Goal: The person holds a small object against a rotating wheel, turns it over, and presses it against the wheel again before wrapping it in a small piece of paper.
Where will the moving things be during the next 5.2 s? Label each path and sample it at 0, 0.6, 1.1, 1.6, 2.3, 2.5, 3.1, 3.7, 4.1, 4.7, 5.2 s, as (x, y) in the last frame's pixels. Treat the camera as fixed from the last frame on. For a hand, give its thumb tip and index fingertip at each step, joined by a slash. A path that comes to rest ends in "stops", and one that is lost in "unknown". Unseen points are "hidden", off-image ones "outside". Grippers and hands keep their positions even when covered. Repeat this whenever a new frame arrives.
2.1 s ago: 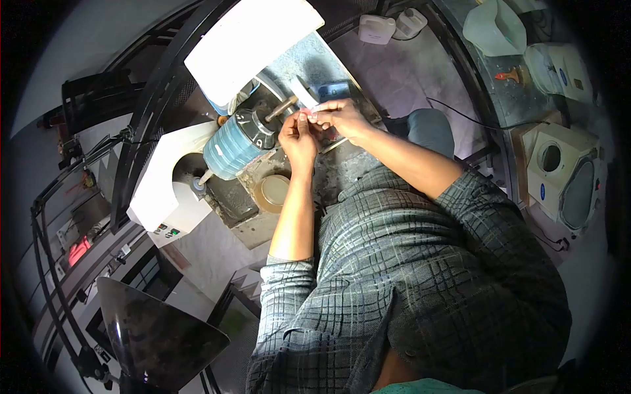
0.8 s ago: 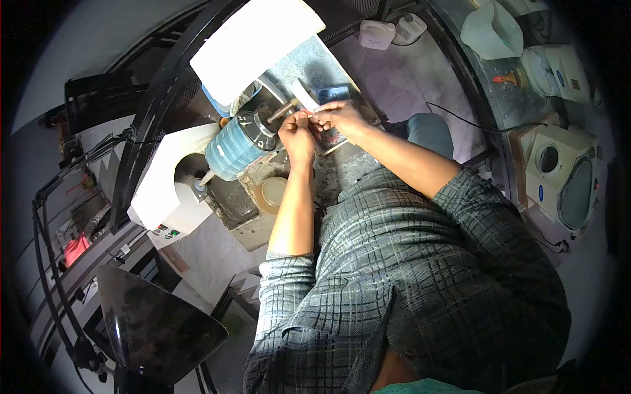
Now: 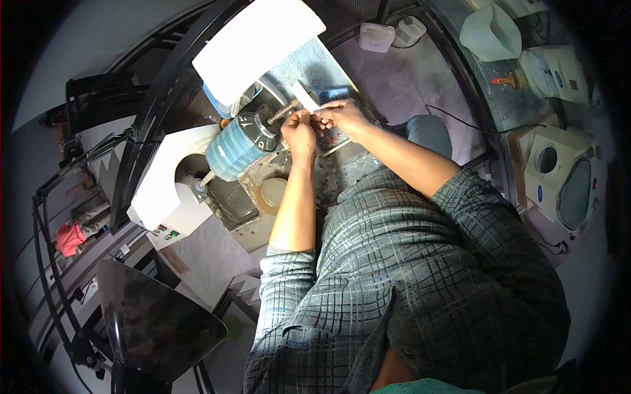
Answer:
small pink denture piece: (314, 113) (313, 116) (309, 116) (311, 114) (311, 115) (310, 115) (311, 115) (311, 115) (310, 116) (311, 114) (291, 131)
left hand: (306, 109)/(315, 112) (306, 112)/(315, 114) (302, 112)/(310, 113) (302, 108)/(310, 112) (305, 109)/(311, 114) (304, 109)/(310, 114) (304, 109)/(311, 114) (303, 108)/(311, 113) (301, 111)/(310, 114) (302, 108)/(312, 114) (285, 131)/(295, 130)

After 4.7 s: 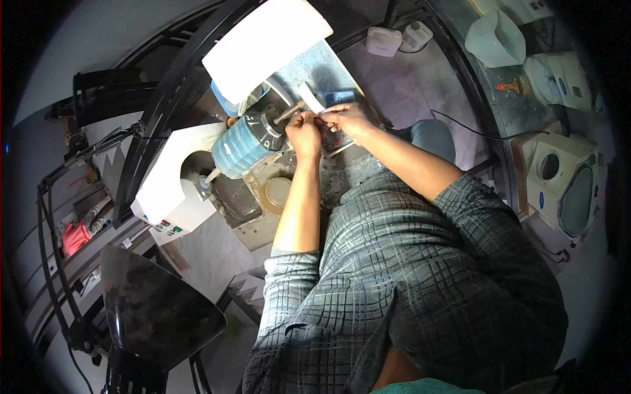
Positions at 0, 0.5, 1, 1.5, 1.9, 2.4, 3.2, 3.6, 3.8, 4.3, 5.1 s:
small pink denture piece: (317, 115) (296, 131) (261, 198) (255, 225) (259, 222) (271, 174) (320, 115) (324, 113) (322, 114) (320, 114) (325, 113)
left hand: (308, 109)/(318, 115) (290, 132)/(300, 131) (258, 206)/(255, 195) (252, 232)/(248, 220) (252, 229)/(253, 217) (270, 179)/(271, 170) (314, 110)/(322, 111) (319, 112)/(324, 108) stops
right hand: (321, 114)/(321, 113) (306, 132)/(303, 131) (273, 190)/(266, 186) (265, 218)/(260, 215) (268, 213)/(263, 208) (282, 172)/(276, 169) (325, 106)/(326, 107) stops

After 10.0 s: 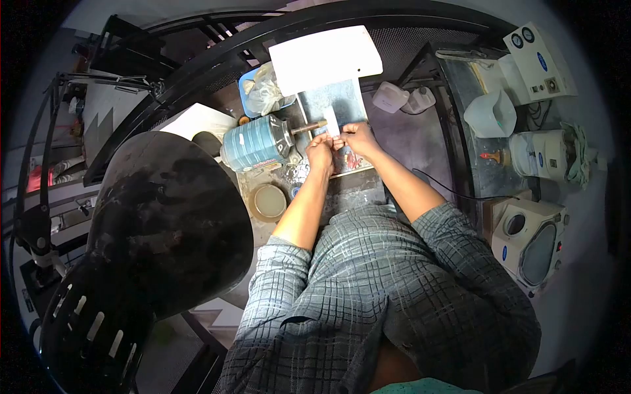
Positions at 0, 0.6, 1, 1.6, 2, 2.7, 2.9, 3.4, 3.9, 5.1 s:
small pink denture piece: (336, 138) (335, 140) (294, 168) (280, 201) (289, 199) (308, 185) (312, 184) (321, 173) (326, 153) (333, 139)
left hand: (331, 135)/(334, 130) (330, 138)/(334, 134) (298, 166)/(303, 159) (269, 203)/(277, 195) (288, 201)/(300, 200) (303, 184)/(308, 180) (303, 182)/(309, 177) (311, 174)/(322, 165) (321, 152)/(327, 145) (328, 132)/(335, 131)
right hand: (340, 131)/(341, 135) (342, 134)/(341, 138) (355, 161)/(353, 154) (349, 162)/(348, 159) (309, 180)/(303, 177) (317, 182)/(313, 178) (323, 181)/(321, 179) (331, 164)/(330, 165) (333, 150)/(330, 151) (337, 134)/(335, 136)

